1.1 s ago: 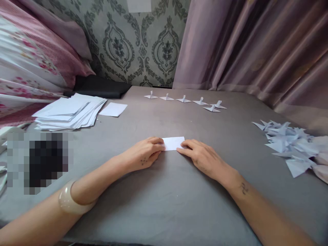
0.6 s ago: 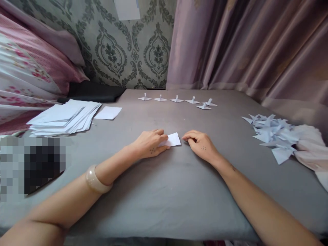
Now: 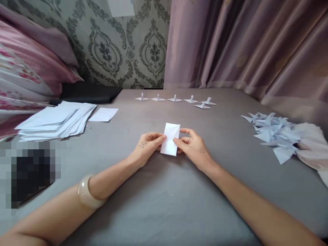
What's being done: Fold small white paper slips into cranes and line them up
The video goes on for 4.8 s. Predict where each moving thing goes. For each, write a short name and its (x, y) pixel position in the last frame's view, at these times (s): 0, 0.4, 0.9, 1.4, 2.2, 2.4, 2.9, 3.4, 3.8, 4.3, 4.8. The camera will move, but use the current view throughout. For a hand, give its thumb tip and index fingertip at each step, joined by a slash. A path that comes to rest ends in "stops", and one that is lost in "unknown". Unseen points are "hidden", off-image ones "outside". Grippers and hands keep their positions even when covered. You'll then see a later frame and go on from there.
folded white paper slip: (170, 139) (170, 140) (170, 140) (169, 136) (170, 135) (171, 136) (171, 136) (170, 136) (171, 137) (170, 137) (167, 128)
left hand: (169, 137)/(168, 139) (164, 137)/(164, 134) (160, 142)/(166, 139) (165, 141)/(165, 142) (166, 137)/(163, 140) (166, 137)/(163, 140) (165, 136)/(162, 139) (165, 139)/(168, 139) (165, 141)/(169, 137) (166, 142)/(164, 138) (161, 133)/(160, 135)
right hand: (174, 138)/(179, 132) (176, 138)/(175, 137) (178, 145)/(170, 138) (174, 141)/(172, 143) (173, 138)/(176, 143) (173, 138)/(176, 143) (174, 140)/(178, 141) (174, 140)/(171, 139) (175, 140)/(173, 135) (175, 140)/(174, 133) (174, 137)/(173, 138)

